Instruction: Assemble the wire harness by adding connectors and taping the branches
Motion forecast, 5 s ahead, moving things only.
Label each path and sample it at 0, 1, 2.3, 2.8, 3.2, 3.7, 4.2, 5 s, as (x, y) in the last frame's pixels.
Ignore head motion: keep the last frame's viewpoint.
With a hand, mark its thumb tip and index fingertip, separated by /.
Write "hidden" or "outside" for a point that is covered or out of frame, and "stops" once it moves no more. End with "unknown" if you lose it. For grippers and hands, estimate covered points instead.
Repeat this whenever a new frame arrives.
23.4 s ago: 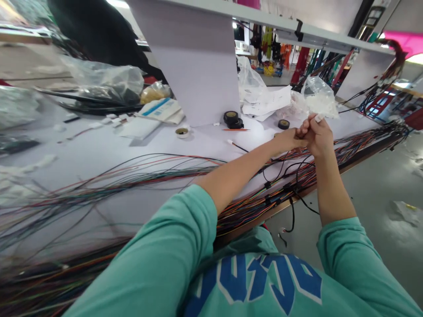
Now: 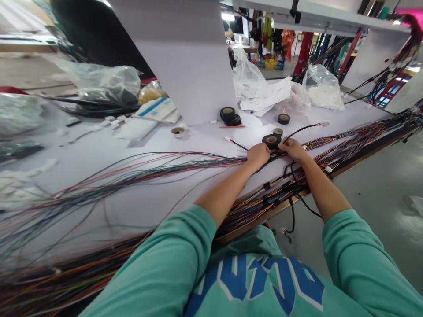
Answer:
large black tape roll: (271, 141) (274, 144) (274, 159) (286, 144) (283, 132) (268, 141) (270, 144) (272, 144)
wire branch with white connector: (301, 129) (304, 132) (289, 120) (281, 114) (294, 112) (292, 112) (299, 120) (302, 127)
left hand: (266, 152)/(268, 155) (268, 154)/(272, 131) (276, 147)/(278, 149) (276, 144)/(278, 144) (277, 143)/(279, 144) (271, 145)/(278, 138) (266, 153)/(270, 143) (275, 156)/(270, 136)
right hand: (276, 146)/(281, 146) (276, 150)/(280, 149) (271, 159)/(274, 149) (280, 150)/(284, 144) (285, 140)/(278, 138) (277, 143)/(272, 144) (275, 143)/(276, 144) (274, 143)/(279, 143)

